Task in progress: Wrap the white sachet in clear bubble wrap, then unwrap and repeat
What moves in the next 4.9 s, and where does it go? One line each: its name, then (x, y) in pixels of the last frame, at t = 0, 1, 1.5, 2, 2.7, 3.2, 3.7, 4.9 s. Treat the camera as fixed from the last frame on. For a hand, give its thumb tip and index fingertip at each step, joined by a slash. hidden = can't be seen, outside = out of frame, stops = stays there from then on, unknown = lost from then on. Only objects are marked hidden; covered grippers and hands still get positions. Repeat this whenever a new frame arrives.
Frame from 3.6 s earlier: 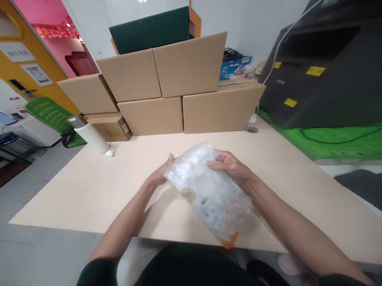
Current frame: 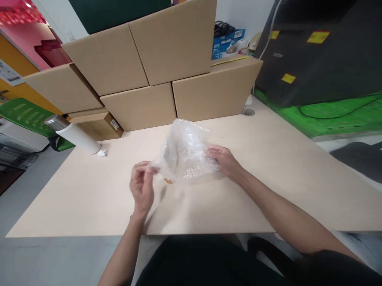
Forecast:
clear bubble wrap sheet: (185, 153) (179, 153) (169, 156) (169, 159) (171, 158) (172, 154) (178, 151) (188, 147)
white sachet with yellow circles: hidden (163, 163) (163, 163) (163, 163) (134, 174) (156, 160) (159, 163) (187, 157)
left hand: (151, 168)/(152, 171) (123, 183)/(115, 179) (151, 177)/(152, 184) (121, 191)/(122, 202) (118, 188)/(117, 189) (155, 169)/(163, 165) (157, 170)/(151, 162) (206, 175)/(204, 162)
right hand: (203, 152)/(205, 152) (208, 150)/(212, 149) (208, 152)/(213, 150) (209, 153)/(212, 151) (130, 188)/(133, 183) (161, 158)/(157, 166) (161, 163)/(165, 170) (193, 145)/(198, 149)

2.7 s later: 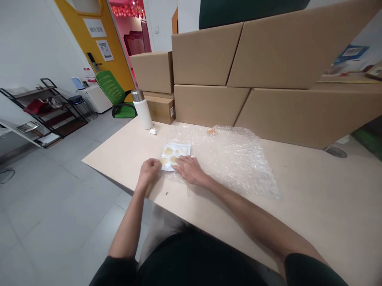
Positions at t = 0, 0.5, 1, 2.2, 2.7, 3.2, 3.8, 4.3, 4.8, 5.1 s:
clear bubble wrap sheet: (218, 157) (227, 154) (230, 154) (243, 155) (242, 158) (239, 174) (239, 175) (238, 179) (234, 170) (230, 169)
white sachet with yellow circles: (175, 156) (204, 152) (203, 158) (236, 164) (233, 163) (238, 178) (233, 179) (234, 171) (230, 164) (228, 165)
left hand: (162, 162)/(158, 162) (208, 160)/(211, 160) (202, 162)/(197, 153) (256, 191)/(256, 178) (251, 201)/(251, 184) (238, 175)/(230, 147) (241, 164)/(234, 158) (235, 151)/(214, 134) (221, 154)/(211, 143) (227, 169)/(212, 147)
right hand: (173, 166)/(173, 163) (211, 153)/(205, 158) (208, 157)/(208, 166) (251, 155)/(254, 161) (241, 141)/(243, 141) (239, 143)/(241, 143) (255, 145)/(264, 125) (266, 160)/(265, 147) (248, 152)/(256, 145) (235, 165)/(249, 152)

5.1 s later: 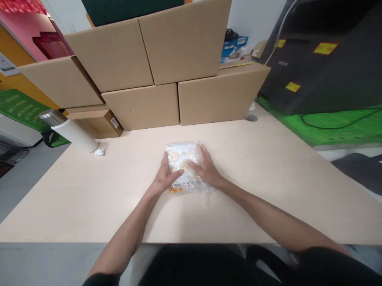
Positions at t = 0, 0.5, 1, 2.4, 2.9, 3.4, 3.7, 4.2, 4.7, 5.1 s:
clear bubble wrap sheet: (186, 168) (187, 168) (187, 167) (187, 166) (187, 162) (191, 164) (190, 161) (187, 160) (181, 156) (180, 156)
white sachet with yellow circles: (184, 164) (187, 166) (186, 167) (187, 164) (186, 163) (187, 161) (187, 160) (178, 161) (168, 163) (160, 164)
left hand: (182, 169)/(166, 151) (180, 187)/(175, 153) (174, 185)/(175, 155) (180, 183)/(174, 152) (188, 183)/(185, 160) (199, 191)/(198, 168) (203, 179)/(207, 174) (160, 147)/(165, 143) (140, 157)/(145, 152) (140, 182)/(138, 179)
right hand: (187, 163)/(196, 145) (194, 185)/(192, 151) (200, 185)/(193, 153) (201, 180)/(193, 152) (199, 179)/(194, 151) (208, 158)/(201, 145) (206, 161)/(201, 153) (203, 159)/(202, 143) (203, 161)/(206, 162) (209, 153)/(213, 158)

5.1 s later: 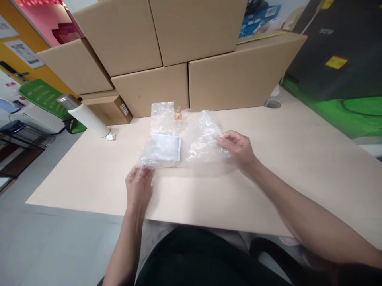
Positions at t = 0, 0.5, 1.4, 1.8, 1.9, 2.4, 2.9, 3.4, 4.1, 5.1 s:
clear bubble wrap sheet: (186, 141) (188, 141) (175, 147) (174, 149) (173, 149) (178, 147) (172, 149) (183, 143) (184, 142) (194, 140)
white sachet with yellow circles: (166, 149) (167, 151) (163, 156) (139, 166) (139, 166) (139, 166) (134, 162) (163, 151) (164, 159) (193, 150)
left hand: (145, 165)/(144, 162) (156, 169)/(158, 165) (147, 167)/(147, 176) (123, 181)/(124, 191) (123, 181)/(125, 189) (120, 181)/(123, 185) (120, 176)/(120, 173) (177, 165)/(177, 159) (148, 155)/(144, 149) (209, 169)/(209, 154)
right hand: (217, 138)/(221, 144) (217, 138)/(224, 143) (217, 144)/(223, 145) (217, 146)/(223, 147) (218, 145)/(223, 143) (148, 175)/(145, 168) (134, 178)/(135, 173) (174, 158)/(172, 163) (166, 155)/(167, 161) (210, 150)/(206, 148)

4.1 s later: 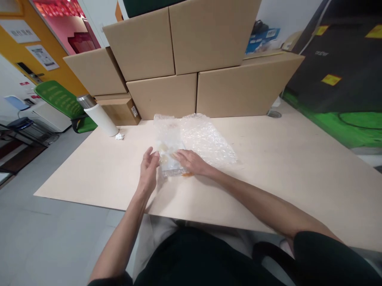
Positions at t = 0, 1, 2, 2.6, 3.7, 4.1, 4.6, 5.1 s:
clear bubble wrap sheet: (192, 143) (201, 142) (201, 149) (201, 149) (199, 92) (195, 161) (197, 162) (203, 159)
white sachet with yellow circles: (171, 158) (199, 152) (199, 161) (198, 161) hidden hidden hidden (204, 155)
left hand: (158, 152)/(153, 148) (215, 170)/(214, 157) (200, 172)/(202, 162) (198, 171)/(200, 162) (186, 137)/(181, 131) (184, 163)/(178, 156) (186, 164)/(187, 160) (181, 149)/(174, 137)
right hand: (175, 154)/(174, 160) (216, 152)/(212, 151) (207, 153)/(200, 148) (219, 147)/(213, 140) (214, 131)/(213, 123) (209, 158)/(210, 162) (212, 186)/(202, 165) (203, 129)/(207, 135)

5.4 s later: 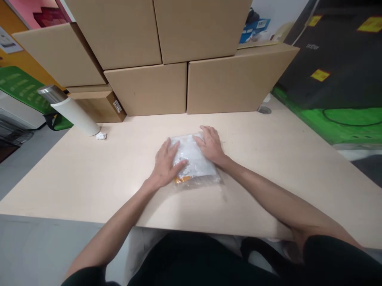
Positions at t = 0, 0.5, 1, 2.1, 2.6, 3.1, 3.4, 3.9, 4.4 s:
clear bubble wrap sheet: (194, 160) (191, 162) (191, 161) (195, 158) (188, 148) (194, 153) (203, 156) (199, 143) (195, 139)
white sachet with yellow circles: (193, 156) (190, 158) (189, 157) (193, 155) (167, 143) (185, 156) (196, 155) (180, 141) (182, 149)
left hand: (183, 161)/(177, 143) (181, 182)/(178, 145) (181, 181)/(178, 145) (176, 162)/(182, 149) (158, 150)/(159, 148) (170, 156)/(173, 150) (180, 163)/(186, 153) (171, 159)/(156, 137) (138, 140)/(140, 143)
right hand: (194, 136)/(196, 129) (200, 176)/(197, 141) (203, 179)/(197, 141) (209, 161)/(210, 146) (230, 146)/(233, 140) (231, 150)/(221, 158) (217, 156)/(219, 161) (225, 151)/(230, 157) (235, 145)/(239, 146)

